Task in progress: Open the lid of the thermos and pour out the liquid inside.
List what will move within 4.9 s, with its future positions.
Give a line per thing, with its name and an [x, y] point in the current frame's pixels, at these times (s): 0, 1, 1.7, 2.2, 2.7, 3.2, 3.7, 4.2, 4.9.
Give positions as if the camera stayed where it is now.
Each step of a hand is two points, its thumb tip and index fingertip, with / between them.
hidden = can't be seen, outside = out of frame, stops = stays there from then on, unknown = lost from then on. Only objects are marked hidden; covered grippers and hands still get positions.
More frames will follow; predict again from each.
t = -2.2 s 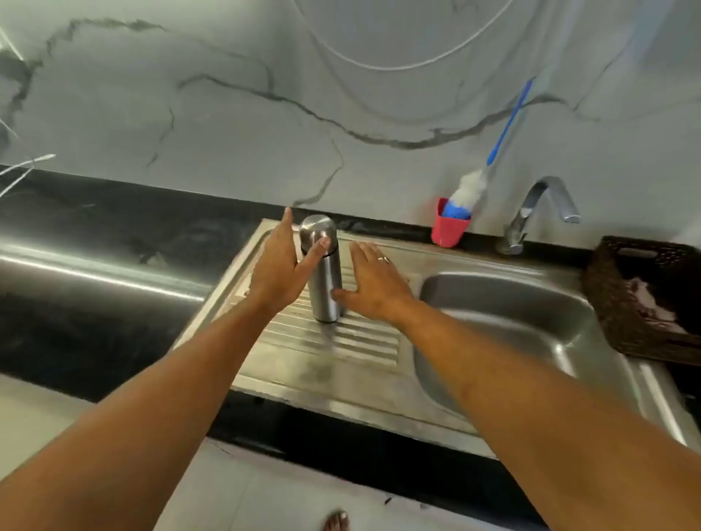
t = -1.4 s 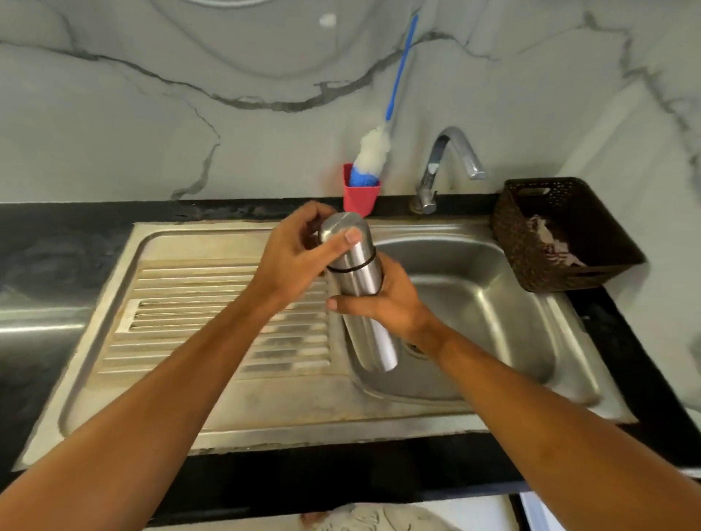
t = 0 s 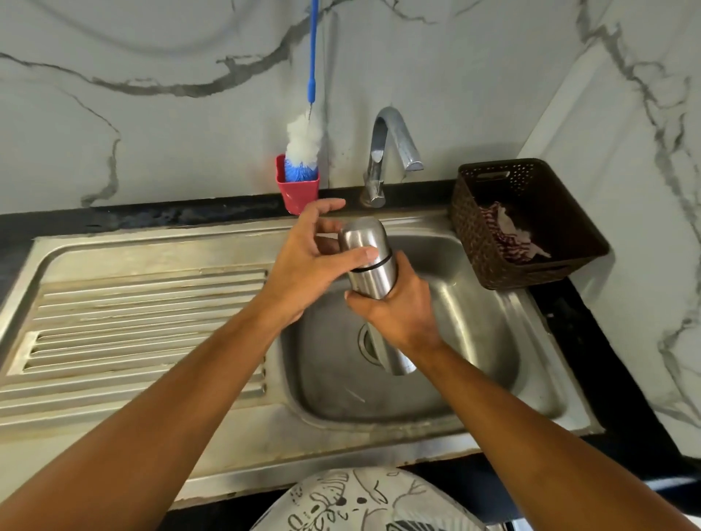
stainless steel thermos body: [383, 315] [393, 316] [374, 316] [351, 331] [370, 330] [381, 317] [371, 328] [389, 315] [388, 313]
steel thermos cap: [364, 242] [366, 245] [271, 254] [221, 362] stops
black thermos stopper: hidden hidden [344, 253] [311, 271] [337, 250] [361, 230] [340, 239] [364, 233] [366, 236]
left hand: [375, 251]/[346, 202] [368, 281]/[369, 219] [300, 270]/[264, 240] [250, 381]/[209, 347] [354, 263]/[316, 200] [395, 239]/[377, 199] [379, 246]/[377, 203] [384, 241]/[381, 208] [365, 263]/[361, 208]
right hand: [348, 295]/[376, 269] [355, 299]/[379, 271] [338, 309]/[363, 279] [309, 329]/[330, 292] [330, 321]/[340, 274] [343, 303]/[359, 262] [336, 318]/[339, 275] [350, 296]/[372, 264] [351, 292]/[376, 264]

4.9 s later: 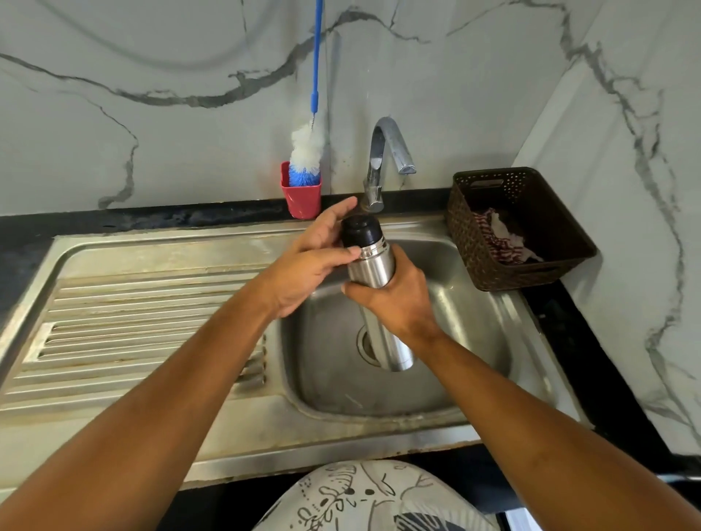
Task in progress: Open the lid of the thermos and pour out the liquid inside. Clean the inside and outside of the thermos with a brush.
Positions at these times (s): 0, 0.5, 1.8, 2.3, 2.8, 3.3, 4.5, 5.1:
stainless steel thermos body: [382, 308] [370, 312] [297, 337] [317, 339] [359, 340] [365, 353] [341, 293] [308, 234]
black thermos stopper: [360, 231] [339, 231] [178, 333] [175, 333] stops
blue and white bottle brush: [313, 116] [313, 116] [313, 116] [313, 116] [313, 116] [313, 116] [313, 116] [312, 99]
left hand: [359, 256]/[357, 207] [357, 241]/[353, 205] [187, 357]/[184, 314] [225, 308]/[235, 262] [367, 360]/[371, 287] [383, 339]/[389, 311] [356, 287]/[349, 257] [339, 225]/[312, 188]
right hand: [347, 286]/[371, 261] [332, 294]/[353, 265] [259, 330]/[290, 296] [277, 319]/[312, 294] [374, 285]/[371, 299] [397, 301]/[372, 318] [330, 256]/[346, 245] [290, 117]/[297, 108]

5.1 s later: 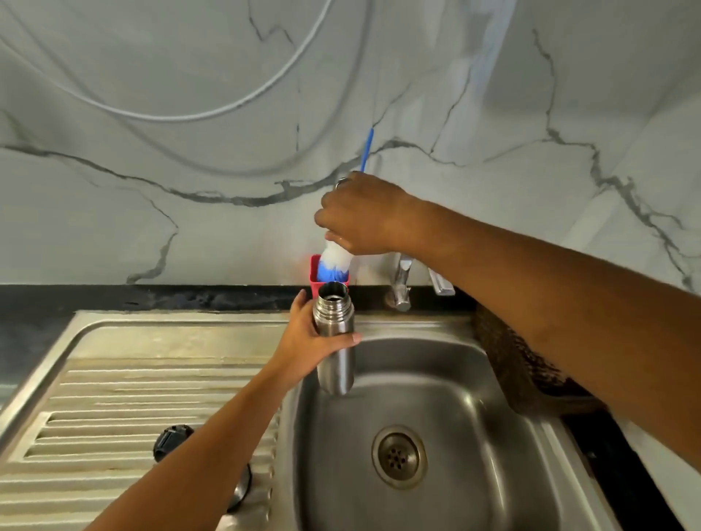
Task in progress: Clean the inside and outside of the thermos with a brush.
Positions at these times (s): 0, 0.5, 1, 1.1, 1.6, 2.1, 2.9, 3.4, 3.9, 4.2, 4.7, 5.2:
stainless steel thermos body: [335, 342] [336, 336] [335, 336] [336, 336] [338, 335] [337, 335] [345, 354] [351, 388] [401, 414] [376, 407] [370, 416] [398, 411]
blue and white bottle brush: [350, 208] [366, 192] [358, 198] [358, 196] [357, 200] [390, 209] [550, 335] [555, 378] [480, 380] [449, 402] [419, 479] [463, 479]
left hand: [369, 338]/[342, 291] [362, 334]/[346, 297] [361, 333]/[345, 295] [363, 334]/[345, 295] [363, 331]/[346, 295] [363, 330]/[343, 293] [377, 359]/[358, 312] [377, 421]/[371, 361] [432, 464]/[427, 394] [407, 455]/[406, 380] [395, 384]/[389, 412] [418, 393]/[373, 391]
right hand: [330, 232]/[337, 221] [361, 184]/[354, 187] [354, 195]/[346, 195] [354, 198]/[345, 196] [357, 209]/[349, 203] [386, 209]/[377, 210] [555, 343]/[541, 342] [563, 396]/[528, 390] [447, 394]/[442, 380] [453, 443]/[470, 461] [436, 527]/[403, 496] [503, 523]/[476, 502]

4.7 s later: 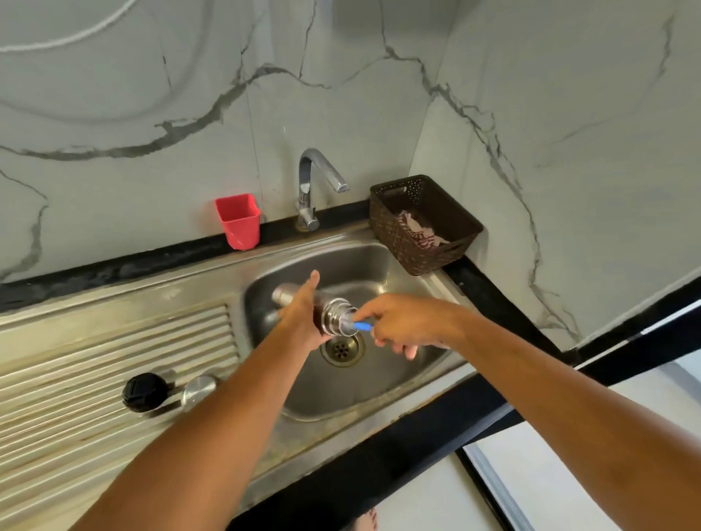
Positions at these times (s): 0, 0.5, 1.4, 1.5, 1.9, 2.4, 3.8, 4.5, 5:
stainless steel thermos body: [312, 307] [333, 303] [333, 305] [333, 305] [334, 311] [325, 311] [331, 293] [329, 308] [330, 306]
blue and white bottle brush: [359, 325] [392, 316] [381, 313] [381, 313] [383, 317] [393, 314] [376, 300] [389, 325] [385, 320]
left hand: [325, 274]/[326, 301] [343, 281]/[309, 298] [341, 285]/[319, 300] [344, 286]/[323, 300] [347, 293]/[325, 306] [340, 291]/[318, 303] [323, 276]/[337, 283] [344, 289]/[323, 303] [344, 286]/[317, 300]
right hand: [376, 331]/[351, 328] [415, 320]/[398, 320] [392, 315]/[386, 314] [390, 314]/[384, 313] [391, 320]/[384, 321] [424, 315]/[402, 312] [382, 302]/[391, 306] [398, 323]/[390, 325] [394, 320]/[387, 323]

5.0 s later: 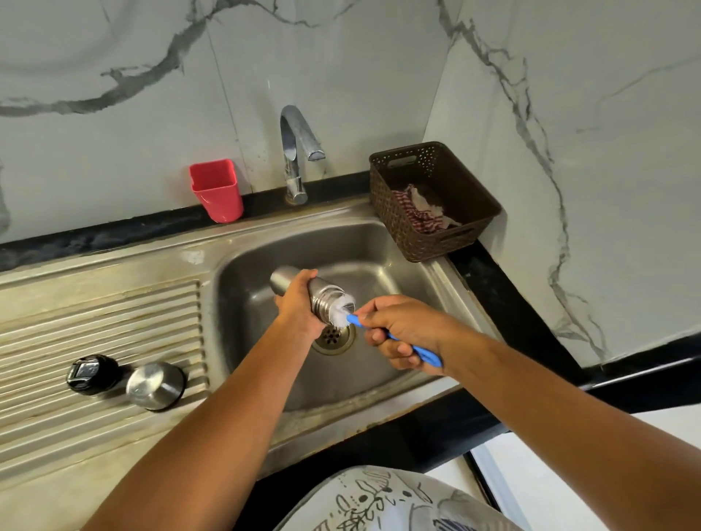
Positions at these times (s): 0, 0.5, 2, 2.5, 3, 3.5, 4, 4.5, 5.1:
stainless steel thermos body: [310, 292] [314, 300] [320, 293] [319, 300] [320, 298] [295, 297] [306, 293] [301, 290] [306, 286]
blue and white bottle brush: [355, 320] [355, 325] [362, 319] [362, 320] [360, 318] [372, 329] [365, 318] [365, 305] [370, 304]
left hand: [323, 272]/[301, 283] [325, 280]/[281, 292] [332, 267]/[308, 282] [332, 278]/[294, 291] [335, 276]/[303, 287] [305, 274]/[258, 300] [317, 272]/[271, 290] [312, 270]/[264, 296] [318, 264]/[266, 292]
right hand: [366, 320]/[358, 323] [379, 338]/[345, 313] [374, 318]/[361, 319] [386, 331]/[352, 307] [375, 330]/[355, 315] [389, 327]/[387, 334] [392, 321]/[383, 340] [405, 328]/[382, 298] [401, 318]/[387, 297]

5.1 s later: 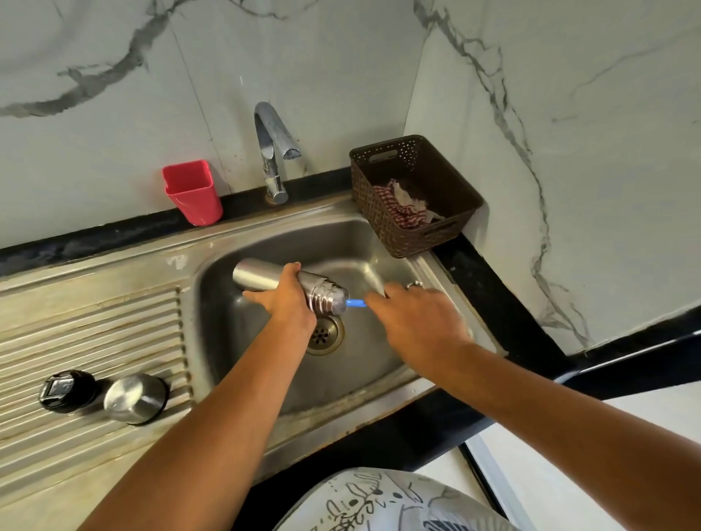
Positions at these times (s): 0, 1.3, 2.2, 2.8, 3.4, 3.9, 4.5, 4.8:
stainless steel thermos body: [289, 287] [284, 286] [285, 293] [287, 286] [295, 284] [295, 285] [298, 295] [303, 305]
blue and white bottle brush: [354, 303] [348, 318] [356, 317] [344, 324] [348, 315] [345, 320] [360, 321] [348, 325]
left hand: [300, 265]/[248, 295] [295, 265]/[242, 291] [297, 272]/[245, 296] [293, 266]/[260, 283] [301, 263]/[270, 279] [301, 264]/[269, 282] [307, 275]/[270, 290] [312, 283]/[278, 297]
right hand: [386, 316]/[371, 295] [377, 338]/[366, 317] [376, 328]/[374, 327] [358, 334]/[347, 343] [364, 324]/[343, 328] [361, 334]/[348, 337] [399, 330]/[361, 294] [382, 337]/[346, 303]

